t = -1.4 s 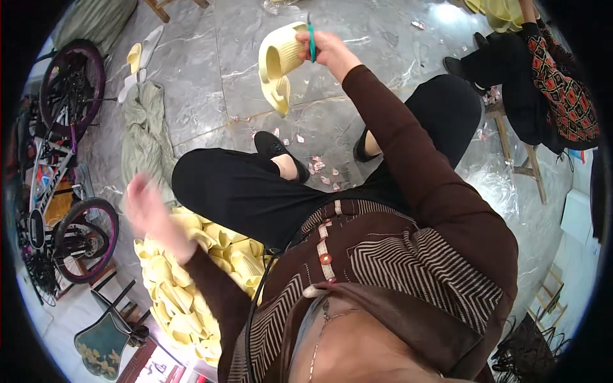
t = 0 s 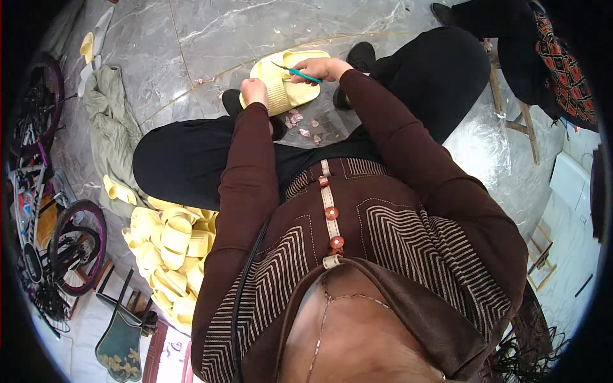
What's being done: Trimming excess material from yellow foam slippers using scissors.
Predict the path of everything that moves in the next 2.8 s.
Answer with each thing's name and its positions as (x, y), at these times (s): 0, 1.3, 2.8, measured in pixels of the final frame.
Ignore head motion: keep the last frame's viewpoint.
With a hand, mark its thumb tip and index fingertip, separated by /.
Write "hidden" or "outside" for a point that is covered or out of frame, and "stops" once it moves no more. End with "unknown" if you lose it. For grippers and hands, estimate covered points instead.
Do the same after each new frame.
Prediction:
green-handled scissors: (298, 74) (292, 59) (299, 23)
yellow foam slipper: (285, 63) (271, 49) (280, 48)
yellow foam slipper: (282, 94) (262, 77) (258, 78)
left hand: (255, 79)/(256, 79) (248, 54)/(249, 52) (226, 49)/(224, 45)
right hand: (289, 80)/(291, 80) (287, 65)/(282, 72) (285, 27)/(281, 25)

